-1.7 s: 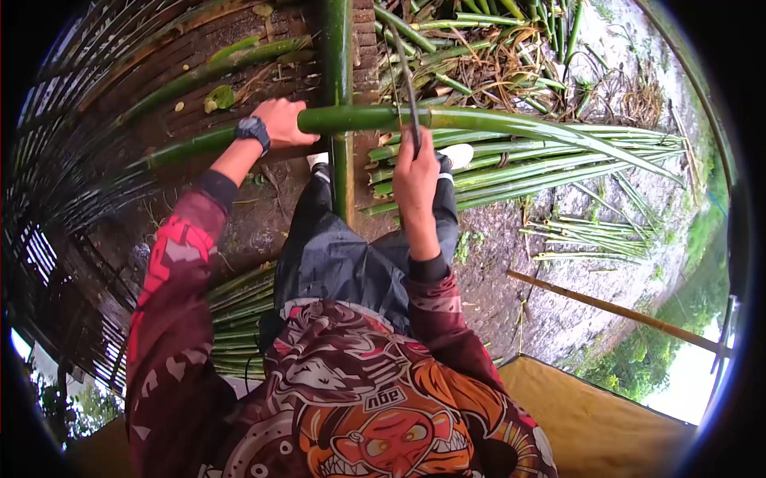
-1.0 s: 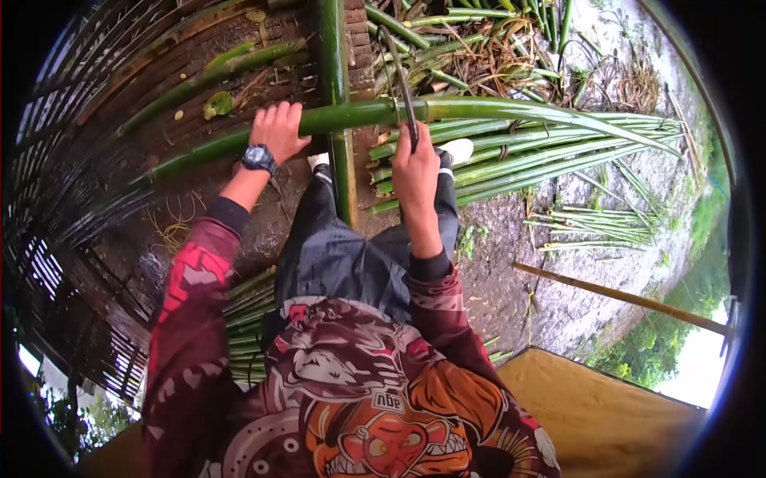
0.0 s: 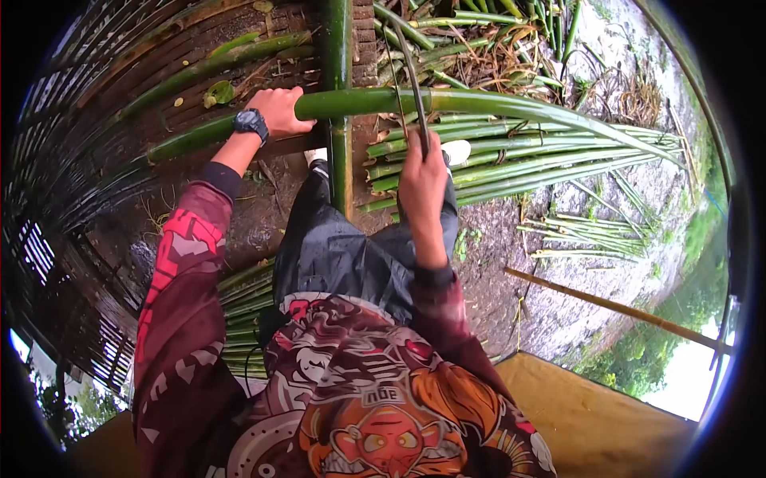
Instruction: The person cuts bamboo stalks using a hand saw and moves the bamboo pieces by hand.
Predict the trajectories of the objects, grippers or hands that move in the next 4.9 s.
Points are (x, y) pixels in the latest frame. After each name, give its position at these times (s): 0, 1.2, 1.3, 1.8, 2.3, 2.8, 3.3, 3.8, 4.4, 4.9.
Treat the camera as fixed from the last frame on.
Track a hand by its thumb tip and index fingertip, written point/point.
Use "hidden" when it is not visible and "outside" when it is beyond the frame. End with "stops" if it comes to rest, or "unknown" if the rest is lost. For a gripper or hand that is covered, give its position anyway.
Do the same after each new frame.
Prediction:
bow saw: (414, 81) (417, 102) (400, 59) (425, 141) (408, 55) (408, 71) (421, 115) (424, 124) (418, 90) (414, 74)
left hand: (311, 120)/(294, 101) (309, 109)/(291, 88) (310, 114)/(290, 91) (311, 112)/(290, 93) (299, 109)/(293, 82) (301, 123)/(298, 100) stops
right hand: (415, 139)/(417, 127) (420, 168)/(423, 158) (399, 94)/(403, 94) (428, 218)/(427, 203) (409, 96)/(410, 92) (404, 127)/(404, 122) (420, 174)/(423, 170) (424, 196)/(425, 185) (418, 147)/(419, 136) (414, 115)/(415, 119)

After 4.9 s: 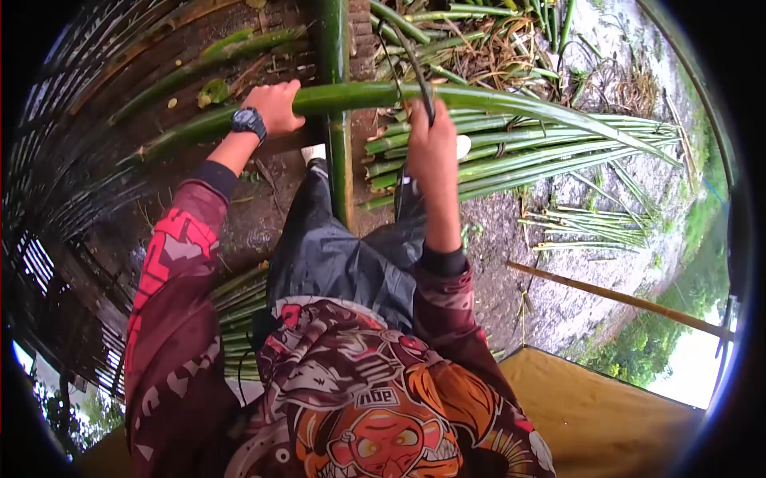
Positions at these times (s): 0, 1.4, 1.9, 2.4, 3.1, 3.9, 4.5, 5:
bow saw: (414, 62) (414, 81) (431, 129) (435, 149) (450, 155) (427, 137) (293, 67) (229, 73)
green bamboo pole: (209, 124) (210, 125) (211, 125) (210, 124) (214, 128) (208, 127) (178, 171) (174, 202)
green bamboo pole with tapered end: (551, 111) (552, 110) (559, 113) (554, 116) (552, 131) (532, 118) (525, 146) (525, 146)
left hand: (299, 116)/(291, 90) (301, 118)/(292, 94) (301, 116)/(292, 94) (300, 117)/(292, 91) (302, 112)/(292, 89) (296, 114)/(289, 91) (299, 142)/(298, 114) (267, 185)/(261, 165)
right hand: (417, 103)/(417, 109) (413, 143)/(410, 140) (429, 216)/(427, 205) (438, 235)/(434, 225) (446, 254)/(441, 242) (426, 212)/(421, 204) (338, 157)/(328, 133) (305, 165)/(294, 130)

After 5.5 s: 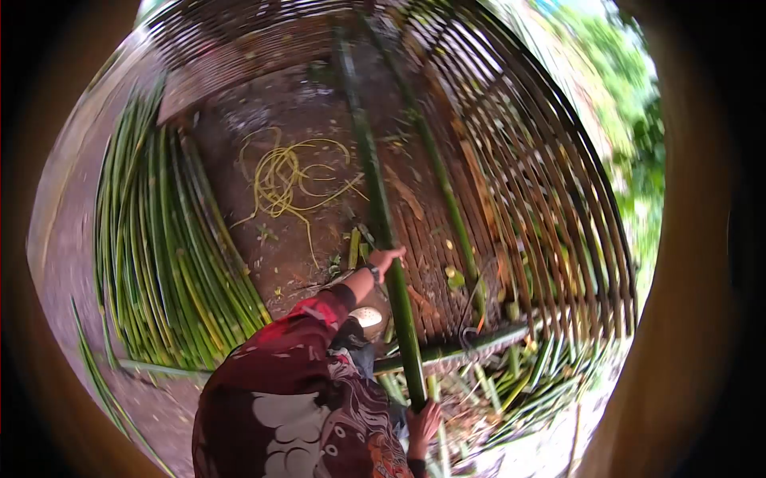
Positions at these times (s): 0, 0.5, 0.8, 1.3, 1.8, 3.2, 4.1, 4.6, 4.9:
green bamboo pole: (378, 215) (293, 224) (197, 216) (138, 235) (143, 262) hidden hidden hidden hidden
green bamboo pole with tapered end: hidden hidden hidden hidden hidden (454, 412) (481, 370) (412, 222) (423, 207)
left hand: (405, 248)/(402, 255) (386, 315)/(385, 318) (243, 228)/(247, 229) (197, 281)/(189, 290) (182, 197)/(178, 197) (289, 321)/(285, 317) (471, 318)/(472, 313) (411, 195)/(413, 204) (427, 284)/(441, 296)
right hand: (412, 409)/(432, 398) (444, 420)/(462, 412) (373, 352)/(393, 331) (301, 325)/(300, 315) (437, 327)/(435, 329) (444, 369)/(436, 368) (450, 428)/(471, 421) (420, 408)/(430, 404) (441, 380)/(475, 360)

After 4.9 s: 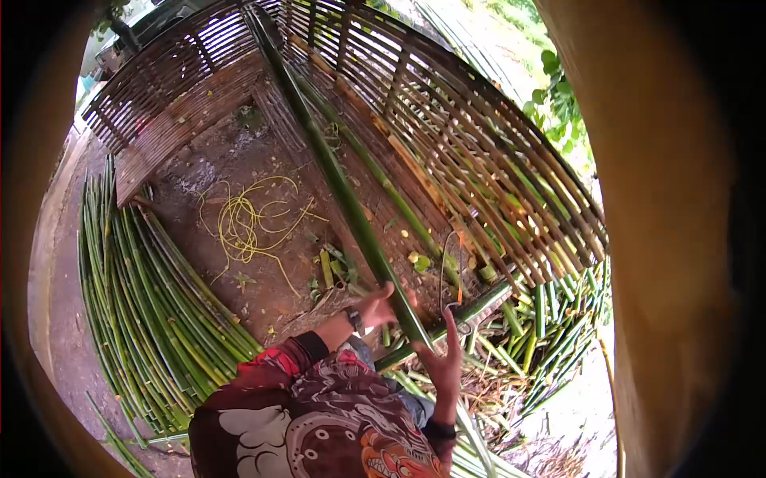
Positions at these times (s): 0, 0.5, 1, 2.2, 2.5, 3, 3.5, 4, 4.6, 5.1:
bow saw: (450, 275) (450, 275) (450, 275) (490, 279) (494, 335) (483, 311) (482, 308) (478, 368) (470, 377) (486, 356)
green bamboo pole with tapered end: (347, 203) (346, 223) (361, 207) (411, 239) (418, 236) (420, 237) (422, 237) (410, 285) stops
left hand: (377, 270)/(398, 279) (339, 185)/(333, 192) (378, 264)/(395, 247) (436, 279)/(443, 278) (438, 280)/(447, 273) (440, 280)/(447, 272) (440, 281)/(448, 272) (429, 334)/(445, 321) (429, 335)/(434, 324) (429, 336)/(434, 324)
right hand: (419, 354)/(447, 326) (447, 425)/(467, 418) (416, 319)/(433, 314) (468, 336)/(479, 328) (457, 364)/(458, 360) (457, 337)/(451, 336) (453, 334)/(449, 335) (448, 392)/(445, 392) (442, 405)/(437, 403) (462, 372)/(459, 374)

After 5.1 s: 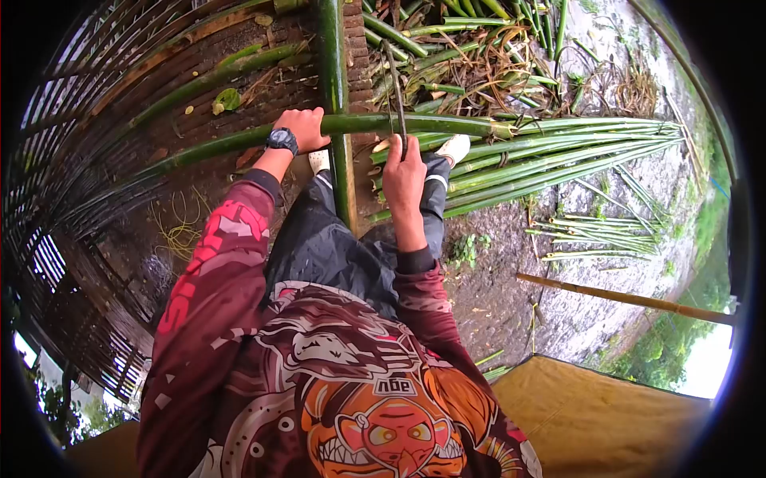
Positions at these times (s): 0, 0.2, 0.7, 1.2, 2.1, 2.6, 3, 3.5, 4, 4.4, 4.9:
bow saw: (397, 96) (409, 157) (413, 165) (408, 159) (403, 122) (396, 100) (396, 102) (406, 170) (396, 121) (408, 176) (391, 97)
left hand: (328, 136)/(314, 119) (326, 136)/(314, 120) (327, 136)/(314, 120) (326, 136)/(313, 119) (326, 136)/(314, 119) (311, 132)/(308, 111) (312, 139)/(308, 123) (315, 144)/(309, 130) (314, 141)/(308, 125) (314, 140)/(305, 126) (302, 135)/(303, 120)
right hand: (396, 146)/(400, 148) (410, 221)/(411, 212) (414, 221)/(413, 216) (411, 217)/(412, 213) (404, 182)/(405, 171) (398, 146)/(400, 145) (397, 156)/(400, 153) (404, 231)/(407, 226) (391, 175)/(392, 173) (410, 237)/(407, 232) (391, 150)/(392, 151)

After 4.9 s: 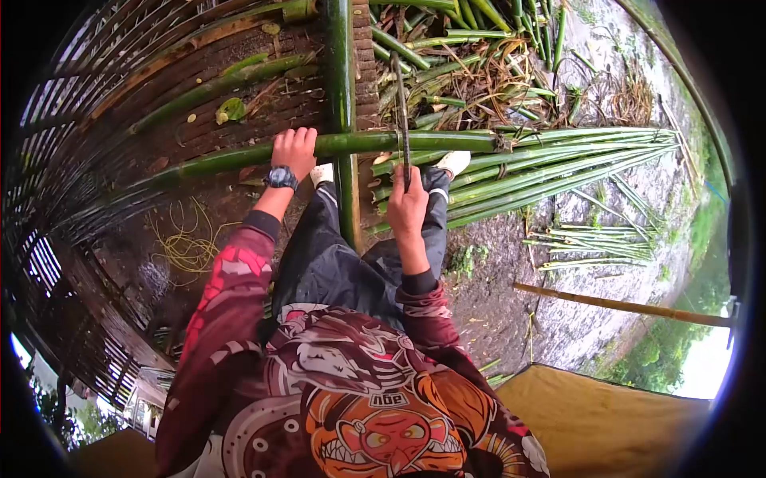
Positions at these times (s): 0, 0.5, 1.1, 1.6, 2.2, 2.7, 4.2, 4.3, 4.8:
bow saw: (402, 114) (413, 158) (419, 161) (417, 140) (404, 102) (419, 160) (411, 111) (419, 144) (408, 91)
green bamboo pole with tapered end: (239, 157) (246, 154) (242, 152) (240, 153) (240, 148) (242, 144) stops
right hand: (401, 168)/(401, 168) (414, 213)/(414, 210) (420, 219)/(416, 222) (422, 192)/(417, 195) (409, 149)/(409, 152) (422, 219)/(419, 220) (414, 169)/(409, 170) (419, 203)/(415, 205) (408, 145)/(407, 147)

